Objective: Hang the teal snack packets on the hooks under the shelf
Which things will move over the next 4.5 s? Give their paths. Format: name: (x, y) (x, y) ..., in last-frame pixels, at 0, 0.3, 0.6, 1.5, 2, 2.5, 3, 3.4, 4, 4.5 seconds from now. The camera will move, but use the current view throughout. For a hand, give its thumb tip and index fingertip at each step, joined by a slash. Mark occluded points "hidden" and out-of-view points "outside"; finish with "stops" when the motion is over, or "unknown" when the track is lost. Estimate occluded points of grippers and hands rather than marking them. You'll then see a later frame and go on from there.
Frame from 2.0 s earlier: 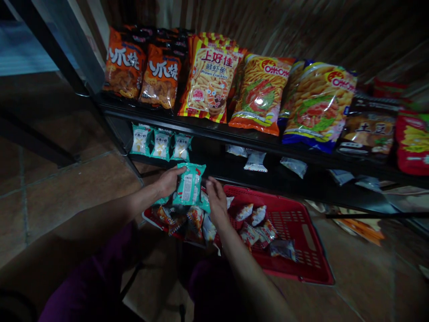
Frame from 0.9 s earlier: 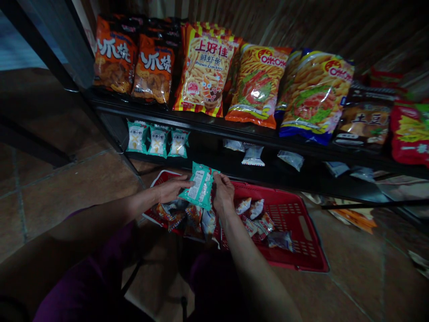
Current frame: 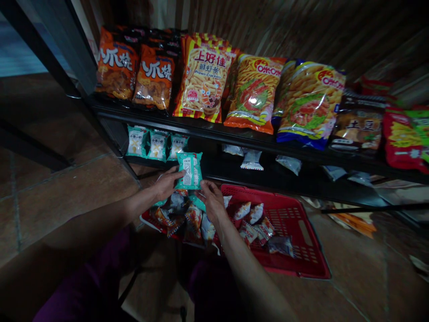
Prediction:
teal snack packet: (189, 171) (191, 171) (189, 175) (188, 184) (188, 181) (187, 181) (196, 175) (193, 179) (189, 177) (186, 178)
left hand: (188, 173)/(187, 169) (188, 172)/(188, 168) (181, 162)/(177, 155) (181, 163)/(179, 167) (185, 170)/(185, 170) (184, 167)/(185, 171) (184, 168)/(185, 170) (188, 171)/(188, 171) (186, 170)/(186, 170) (179, 164)/(180, 165)
right hand: (202, 182)/(203, 184) (202, 182)/(204, 183) (203, 184)/(203, 183) (207, 183)/(207, 181) (202, 187)/(201, 178) (190, 196)/(193, 178) (203, 185)/(207, 174) (202, 184)/(203, 178) (199, 185)/(200, 182) (191, 190)/(192, 184)

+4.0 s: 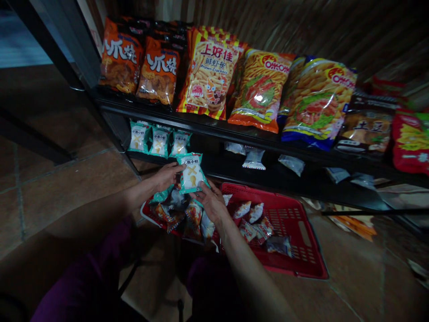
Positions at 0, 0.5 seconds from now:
left hand: (188, 167)/(188, 166) (182, 160)/(182, 162)
right hand: (200, 182)/(202, 179) (193, 187)/(194, 181)

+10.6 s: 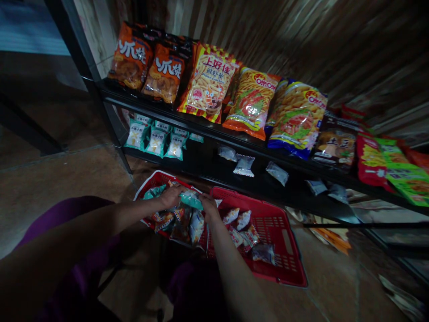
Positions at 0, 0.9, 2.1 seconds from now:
teal snack packet: (191, 199) (184, 187) (178, 175)
left hand: (178, 197)/(185, 195) (177, 177)/(178, 179) (174, 163)/(171, 163)
right hand: (198, 194)/(201, 194) (196, 183)/(198, 178) (184, 182)/(187, 172)

